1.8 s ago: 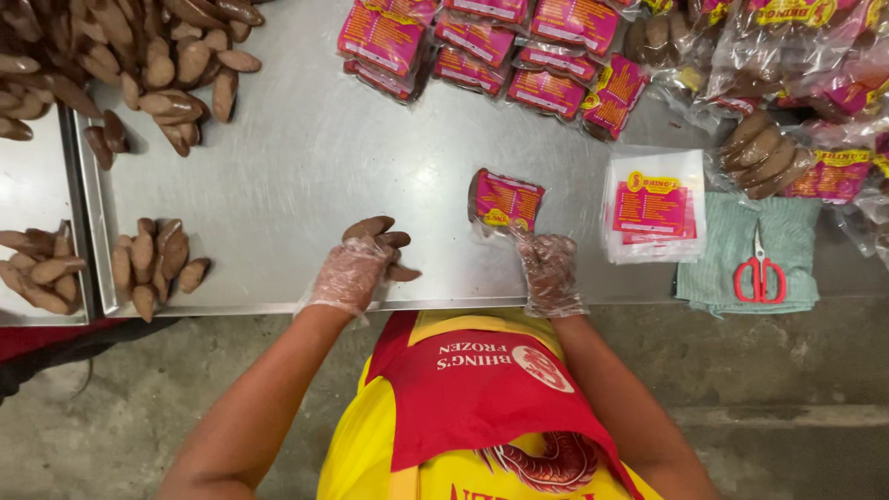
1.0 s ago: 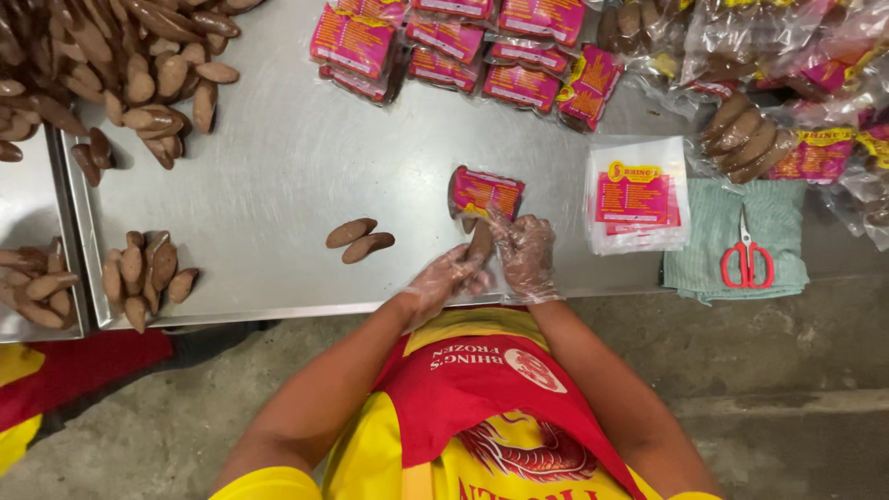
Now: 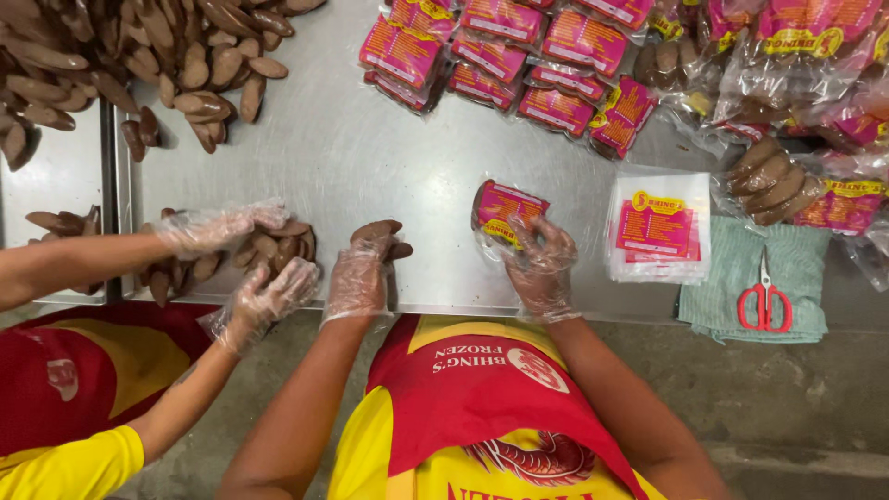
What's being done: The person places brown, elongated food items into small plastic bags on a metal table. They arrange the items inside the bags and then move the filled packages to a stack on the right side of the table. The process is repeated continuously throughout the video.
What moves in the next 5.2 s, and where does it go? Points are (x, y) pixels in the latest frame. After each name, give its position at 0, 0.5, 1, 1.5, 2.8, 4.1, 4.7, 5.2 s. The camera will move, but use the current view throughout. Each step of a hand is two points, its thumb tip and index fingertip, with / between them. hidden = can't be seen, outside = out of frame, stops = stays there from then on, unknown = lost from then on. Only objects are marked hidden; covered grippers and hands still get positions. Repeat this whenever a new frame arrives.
pink-labelled plastic bag: (508, 215) (507, 211) (505, 210) (507, 211) (512, 216) (524, 214) (524, 239) (518, 241)
brown oblong food piece: (393, 251) (474, 265) hidden hidden hidden hidden hidden hidden
brown oblong food piece: (375, 231) (375, 231) (375, 231) (391, 223) (443, 225) hidden hidden hidden
left hand: (383, 241)/(394, 233) (468, 280)/(473, 278) (476, 245)/(484, 235) (407, 233)/(413, 221) (448, 231)/(437, 238) (479, 235)/(495, 203) (512, 251)/(498, 245) (494, 256)/(477, 255)
right hand: (505, 257)/(511, 222) (487, 244)/(475, 224) (484, 247)/(471, 227) (488, 246)/(474, 226) (511, 255)/(514, 229) (542, 260)/(536, 218) (552, 234)/(549, 202) (541, 215)/(513, 208)

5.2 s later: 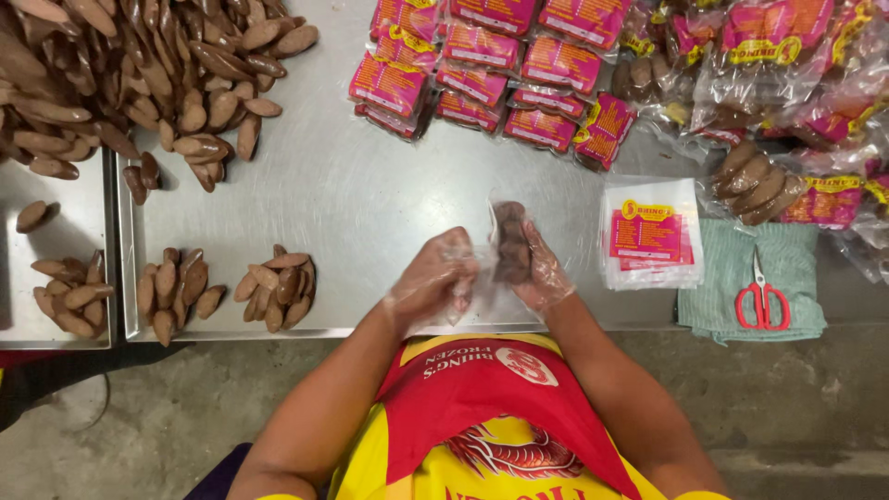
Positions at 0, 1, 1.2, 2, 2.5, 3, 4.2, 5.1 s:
pink-labelled plastic bag: (508, 244) (493, 261) (487, 261) (508, 269) (491, 266) (391, 118) (388, 65) (388, 65)
pink-labelled plastic bag: (650, 232) (650, 232) (650, 232) (650, 232) (650, 232) (650, 232) (631, 201) (636, 223)
left hand: (485, 258)/(469, 259) (483, 253)/(486, 244) (475, 274)/(478, 272) (493, 280)/(499, 248) (481, 257)/(472, 249) (368, 105)/(383, 106) (330, 272)/(332, 269) (359, 241)/(352, 225)
right hand: (529, 220)/(503, 215) (508, 244)/(508, 240) (507, 273)/(507, 270) (523, 239)/(524, 228) (499, 277)/(504, 251) (475, 231)/(475, 208) (622, 234)/(640, 203) (685, 207)/(700, 214)

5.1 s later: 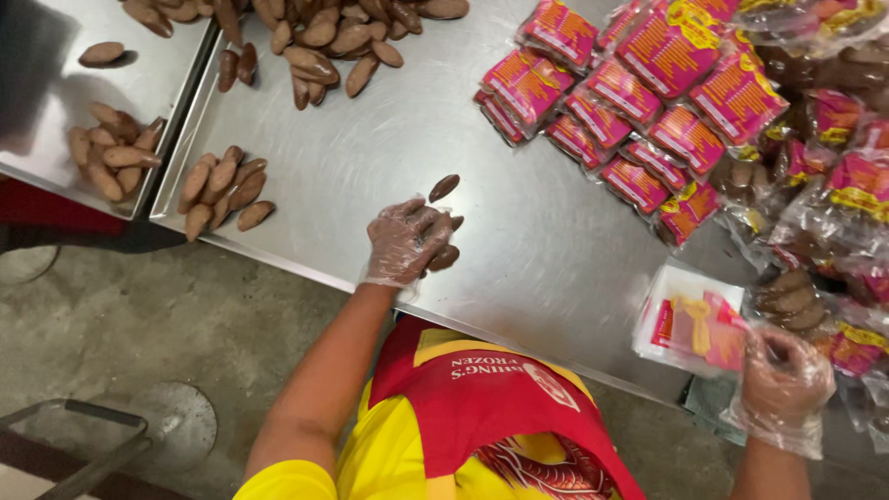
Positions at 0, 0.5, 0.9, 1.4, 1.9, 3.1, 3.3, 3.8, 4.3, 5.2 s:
pink-labelled plastic bag: (702, 326) (561, 283) (487, 220) (537, 255) (523, 246) (599, 251) (580, 272) (573, 272) (567, 270) (558, 267)
dark brown oblong food piece: (444, 187) (458, 207) stops
left hand: (441, 236)/(435, 216) (556, 278)/(554, 262) (483, 213)/(470, 211) (476, 237)/(479, 210) (507, 223)/(506, 228) (472, 251)/(466, 236) (474, 248)/(466, 238) (526, 320)/(525, 324) (523, 287)/(520, 286) (406, 249)/(399, 240)
right hand: (753, 331)/(763, 343) (566, 252)/(567, 212) (522, 251)/(517, 238) (528, 257)/(553, 272) (523, 249)/(528, 242) (579, 258)/(570, 270) (565, 296)/(565, 266) (548, 284)/(547, 263) (541, 285)/(537, 269) (554, 288)/(559, 248)

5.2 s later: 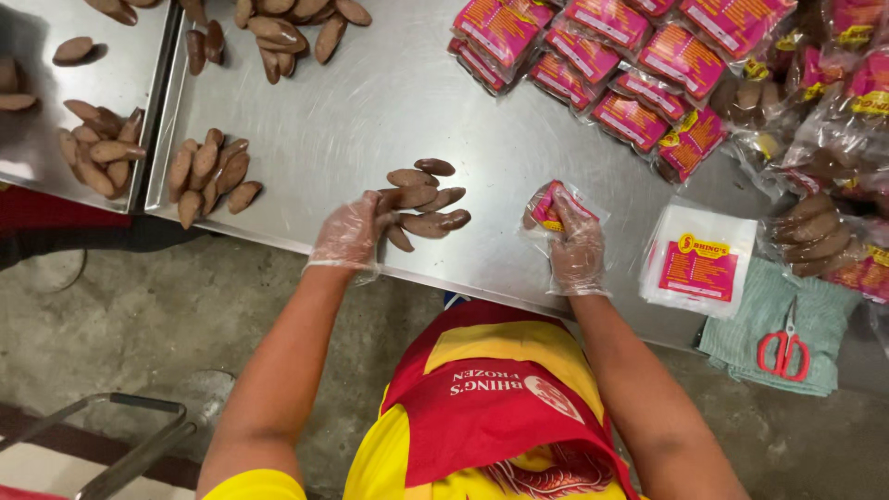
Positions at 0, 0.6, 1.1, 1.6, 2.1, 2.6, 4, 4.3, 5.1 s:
pink-labelled plastic bag: (558, 215) (543, 220) (550, 219) (554, 216) (556, 218) (568, 226) (571, 235) (568, 228) (568, 225)
brown oblong food piece: (381, 222) (507, 251) hidden hidden hidden hidden hidden hidden hidden
brown oblong food piece: hidden hidden hidden (433, 200) (531, 258) hidden hidden hidden hidden
brown oblong food piece: (406, 197) (406, 197) (406, 197) (406, 197) (406, 197) (406, 197) (545, 276) hidden hidden
left hand: (388, 217)/(381, 208) (503, 257)/(496, 256) (402, 217)/(396, 212) (410, 201)/(436, 202) (520, 263)/(519, 263) (537, 265)/(530, 268) (541, 289)/(536, 281) (537, 261)/(544, 258) (406, 158)/(409, 160)
right hand: (557, 239)/(557, 195) (534, 243)/(529, 216) (550, 252)/(538, 221) (558, 252)/(553, 212) (555, 264)/(558, 220) (572, 274)/(555, 234) (550, 234)/(531, 222) (527, 261)/(511, 244) (536, 233)/(525, 224)

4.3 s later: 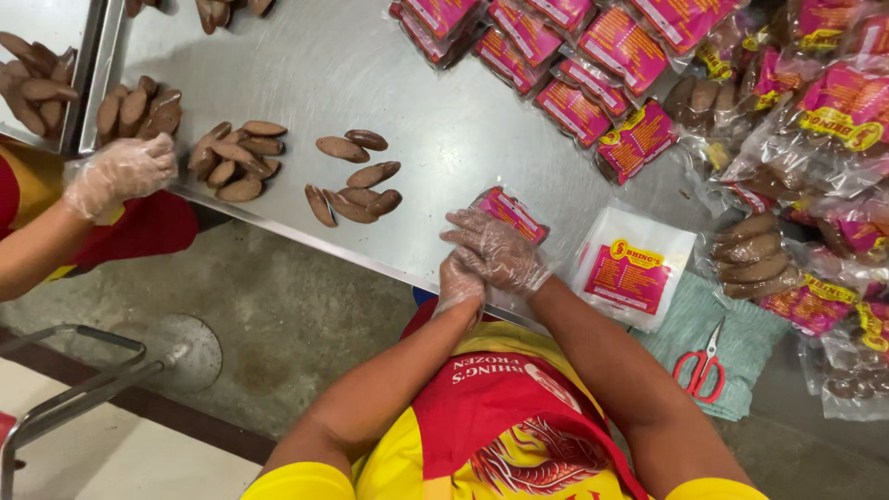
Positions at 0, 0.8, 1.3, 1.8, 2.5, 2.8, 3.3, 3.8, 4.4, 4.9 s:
pink-labelled plastic bag: (507, 225) (503, 222) (483, 225) (508, 230) (523, 231) stops
dark brown oblong food piece: (365, 139) (365, 139) (365, 139) (450, 211) (477, 275) hidden hidden hidden hidden hidden
brown oblong food piece: (385, 203) (385, 203) (385, 203) (385, 203) (385, 203) (385, 203) (464, 280) (455, 248) (471, 268) hidden
brown oblong food piece: (342, 149) (353, 150) (426, 193) stops
left hand: (479, 256)/(486, 254) (341, 137)/(348, 140) (370, 176)/(375, 154) (450, 217)/(465, 209) (467, 285)/(460, 278) (505, 254)/(506, 238) (460, 288)/(475, 273) (458, 264)/(452, 258) (475, 281)/(465, 269) (494, 243)/(483, 238)
right hand: (456, 254)/(444, 236) (471, 226)/(462, 217) (491, 204)/(490, 195) (490, 277)/(509, 233) (500, 268)/(502, 244) (504, 264)/(506, 255) (508, 259)/(499, 232) (504, 258)/(501, 239) (503, 258)/(502, 236) (504, 263)/(497, 243)

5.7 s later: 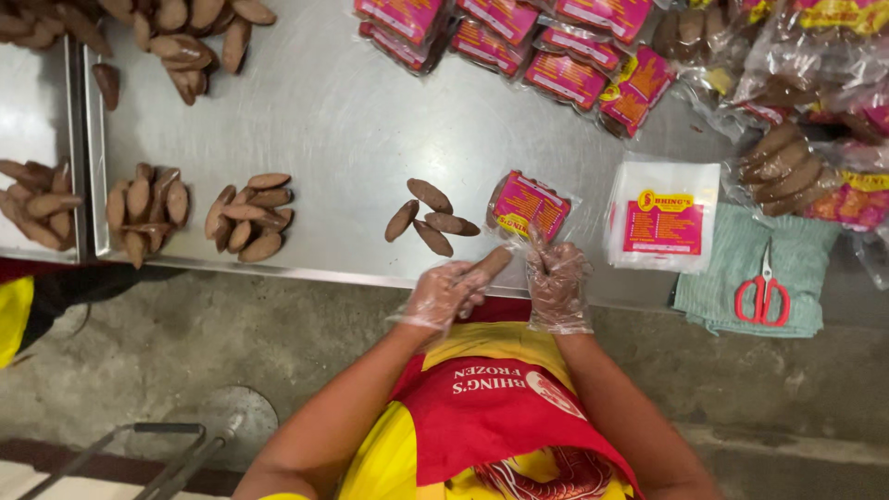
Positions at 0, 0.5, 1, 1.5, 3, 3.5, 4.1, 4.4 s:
brown oblong food piece: (433, 237) (433, 237) (433, 237) (433, 237) (440, 264) (482, 281) hidden hidden
left hand: (481, 278)/(484, 272) (496, 268)/(489, 263) (392, 243)/(396, 231) (514, 248)/(525, 259) (453, 257)/(466, 243) (473, 286)/(481, 280) (500, 256)/(508, 256) (424, 208)/(444, 205)
right hand: (530, 257)/(532, 229) (535, 250)/(529, 229) (530, 252)/(531, 232) (529, 259)/(522, 238) (536, 249)/(535, 232) (516, 260)/(506, 241) (513, 258)/(498, 240) (521, 257)/(516, 219)

